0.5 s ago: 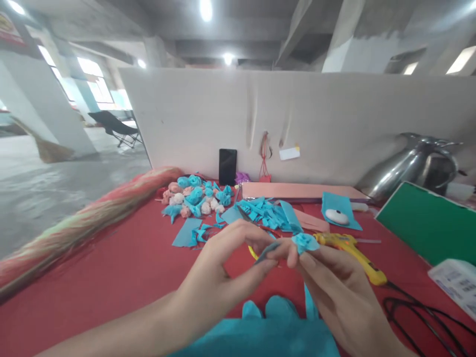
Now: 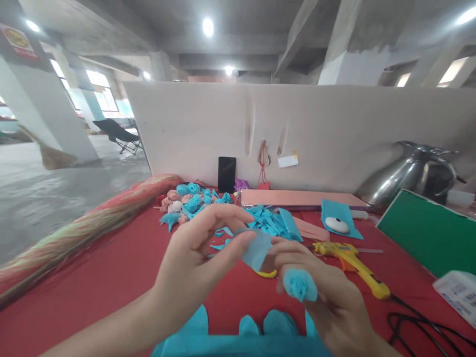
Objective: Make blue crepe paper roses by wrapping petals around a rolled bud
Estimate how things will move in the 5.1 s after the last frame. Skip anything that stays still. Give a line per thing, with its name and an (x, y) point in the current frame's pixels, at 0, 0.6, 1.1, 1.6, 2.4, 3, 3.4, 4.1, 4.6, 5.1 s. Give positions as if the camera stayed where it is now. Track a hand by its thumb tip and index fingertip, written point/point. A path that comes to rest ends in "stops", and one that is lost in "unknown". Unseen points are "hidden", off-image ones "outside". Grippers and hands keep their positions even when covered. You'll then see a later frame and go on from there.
blue crepe paper rose bud: (299, 285) (288, 284) (286, 267) (275, 284) (272, 292) (271, 284) (282, 286) (280, 278) (273, 284) (268, 278)
blue crepe paper petal: (257, 249) (259, 265) (261, 263) (261, 275) (261, 279) (252, 273) (259, 271) (267, 250) (272, 266) (270, 262)
left hand: (244, 234)/(250, 231) (262, 263)/(274, 266) (270, 274)/(282, 273) (278, 304)/(281, 301) (281, 306)/(270, 306) (273, 286)/(273, 290) (283, 291)/(284, 288) (266, 259)/(271, 247) (267, 269)/(277, 285) (268, 289)/(276, 293)
right hand: (296, 291)/(275, 301) (283, 288)/(270, 307) (282, 278)/(283, 319) (273, 297)/(301, 341) (285, 310)/(294, 352) (274, 294)/(259, 308) (280, 288)/(251, 282) (280, 277)/(263, 295) (275, 283)/(275, 313) (269, 280)/(286, 321)

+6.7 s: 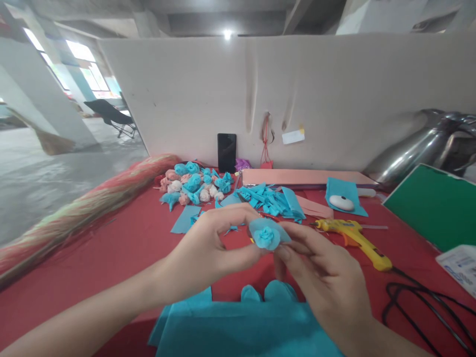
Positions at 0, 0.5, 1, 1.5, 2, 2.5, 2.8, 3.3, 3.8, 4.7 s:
blue crepe paper rose bud: (266, 236) (278, 223) (278, 231) (280, 238) (278, 243) (276, 239) (276, 237) (273, 240) (272, 240) (271, 247)
blue crepe paper petal: (269, 228) (273, 229) (273, 234) (274, 235) (275, 234) (270, 232) (269, 231) (274, 233) (277, 233) (277, 238)
left hand: (260, 242)/(274, 247) (273, 238)/(283, 239) (276, 240)/(283, 249) (278, 250)/(284, 253) (281, 256)/(284, 259) (282, 251)/(270, 267) (278, 251)/(273, 260) (278, 254)/(274, 258) (277, 251)/(276, 255) (277, 255)/(276, 265)
right hand: (274, 243)/(265, 239) (280, 228)/(275, 249) (280, 237)/(279, 265) (280, 246)/(276, 273) (275, 255)/(272, 279) (268, 257)/(268, 273) (276, 250)/(269, 275) (274, 256)/(267, 271) (274, 256)/(267, 270) (276, 262)/(269, 281)

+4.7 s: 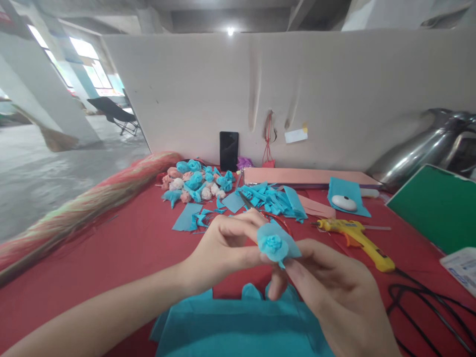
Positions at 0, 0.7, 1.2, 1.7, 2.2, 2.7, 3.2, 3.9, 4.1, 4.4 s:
blue crepe paper rose bud: (274, 245) (271, 243) (274, 242) (277, 244) (275, 236) (278, 235) (278, 229) (278, 238) (280, 241) (283, 239)
blue crepe paper petal: (280, 236) (278, 234) (281, 235) (282, 236) (279, 229) (279, 226) (276, 233) (272, 238) (271, 243) (276, 244)
left hand: (279, 253)/(279, 263) (283, 260)/(280, 266) (281, 255)/(281, 268) (283, 257)/(285, 267) (275, 248)/(281, 257) (278, 246)/(290, 257) (272, 236)/(277, 212) (262, 233)/(264, 254) (257, 238)/(260, 260) (264, 241)/(266, 255)
right hand: (278, 260)/(271, 279) (276, 255)/(272, 276) (281, 261)/(280, 286) (281, 255)/(275, 281) (277, 248)/(269, 268) (275, 247)/(266, 256) (287, 234)/(284, 262) (282, 245)/(280, 275) stops

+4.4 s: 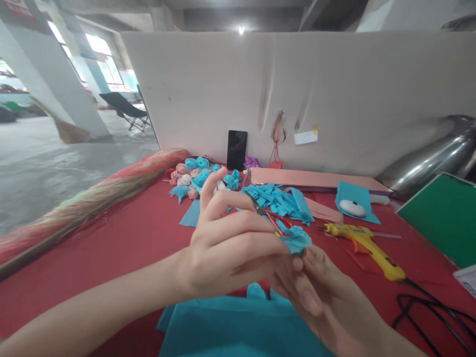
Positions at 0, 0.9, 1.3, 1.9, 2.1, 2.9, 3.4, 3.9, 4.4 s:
blue crepe paper rose bud: (297, 239) (296, 240) (295, 241) (293, 243) (293, 244) (296, 247) (291, 254) (284, 271) (286, 299)
blue crepe paper petal: (290, 244) (287, 233) (286, 232) (286, 232) (285, 233) (292, 235) (296, 246) (294, 254) (301, 283)
left hand: (278, 240)/(281, 254) (277, 233)/(280, 243) (276, 234)/(280, 245) (272, 236)/(281, 250) (272, 238)/(280, 255) (275, 254)/(282, 249) (287, 262)/(284, 250) (308, 307)/(300, 242) (299, 252)/(294, 293)
right hand: (296, 246)/(296, 274) (295, 252)/(286, 267) (289, 252)/(275, 268) (284, 256)/(272, 274) (285, 257)/(271, 269) (291, 264)/(284, 278) (279, 274)/(274, 284) (286, 285)/(285, 299) (306, 283)/(299, 298)

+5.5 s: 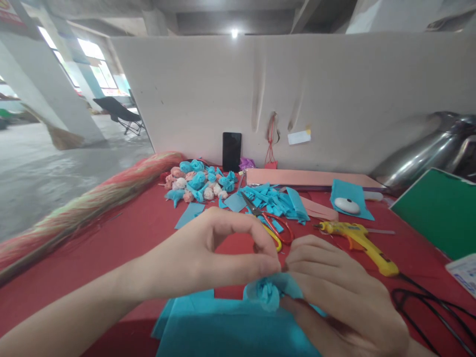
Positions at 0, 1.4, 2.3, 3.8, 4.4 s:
blue crepe paper rose bud: (266, 294) (257, 260) (272, 240) (271, 234) (269, 244)
blue crepe paper petal: (286, 285) (267, 255) (285, 241) (280, 236) (278, 244)
left hand: (279, 268)/(271, 285) (250, 279)/(286, 273) (288, 256)/(286, 233) (285, 246)/(277, 225) (283, 256)/(279, 223)
right hand: (281, 284)/(286, 305) (272, 269)/(275, 292) (275, 254)/(269, 278) (272, 254)/(270, 280) (277, 261)/(273, 289)

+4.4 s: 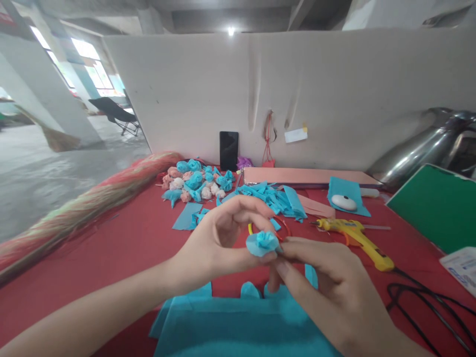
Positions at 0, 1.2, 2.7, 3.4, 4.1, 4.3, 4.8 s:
blue crepe paper rose bud: (263, 242) (269, 244) (273, 254) (256, 268) (255, 272) (257, 265) (258, 254)
blue crepe paper petal: (272, 242) (275, 243) hidden (263, 271) (260, 277) (262, 267) (261, 257)
left hand: (277, 253)/(273, 221) (281, 254)/(273, 223) (260, 261)/(271, 267) (250, 272)/(270, 280) (248, 277)/(268, 283) (251, 271)/(268, 273) (262, 260)/(273, 247)
right hand: (272, 259)/(268, 286) (281, 257)/(276, 288) (279, 261)/(280, 291) (281, 272)/(279, 304) (276, 271)/(289, 322) (281, 267)/(271, 290) (283, 261)/(266, 260)

